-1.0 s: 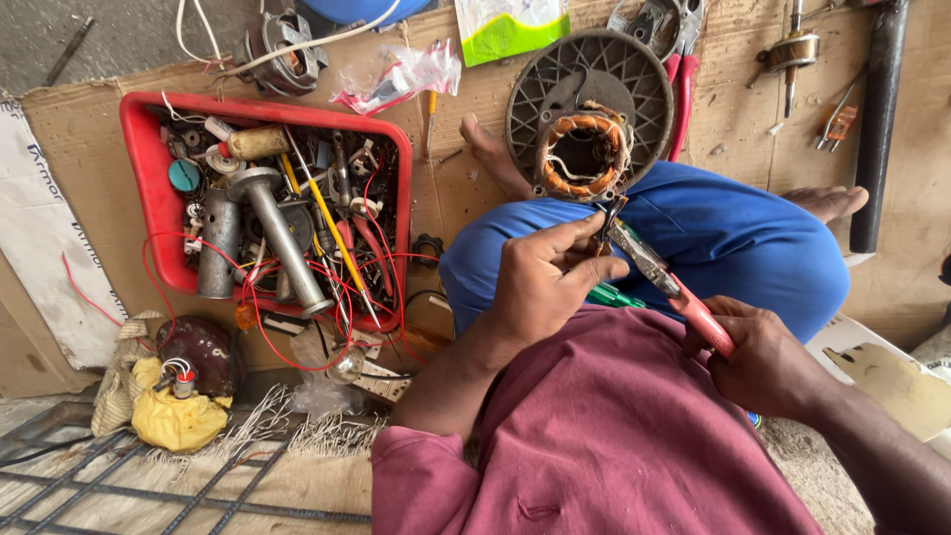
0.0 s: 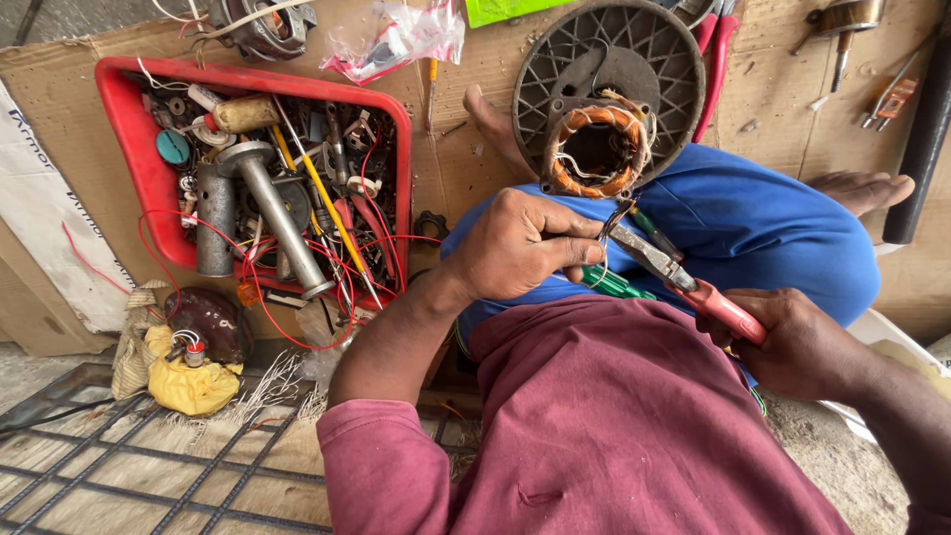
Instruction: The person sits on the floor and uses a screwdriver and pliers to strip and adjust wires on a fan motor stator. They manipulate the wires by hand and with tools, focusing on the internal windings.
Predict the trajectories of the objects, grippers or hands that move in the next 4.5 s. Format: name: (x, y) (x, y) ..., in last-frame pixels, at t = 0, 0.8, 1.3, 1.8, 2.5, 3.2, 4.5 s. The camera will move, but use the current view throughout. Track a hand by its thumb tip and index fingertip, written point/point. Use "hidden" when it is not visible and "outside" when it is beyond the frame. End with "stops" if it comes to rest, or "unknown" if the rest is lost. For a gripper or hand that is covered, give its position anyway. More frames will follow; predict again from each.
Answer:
red-handled pliers: (694, 291) (688, 289) (691, 287) (701, 303) (708, 317) (696, 293) (697, 274)
fan motor stator with copper windings: (596, 147) (595, 147) (593, 151) (597, 161) (603, 169) (600, 149) (593, 144)
left hand: (597, 247)/(606, 234) (611, 251)/(604, 232) (615, 260)/(600, 242) (605, 267)/(602, 259) (598, 275)/(600, 263) (609, 252)/(596, 243) (631, 228)/(617, 200)
right hand: (722, 345)/(700, 323) (708, 355)/(682, 313) (732, 345)/(701, 300) (752, 344)/(707, 317) (734, 358)/(728, 356) (721, 357)/(687, 314) (709, 342)/(700, 318)

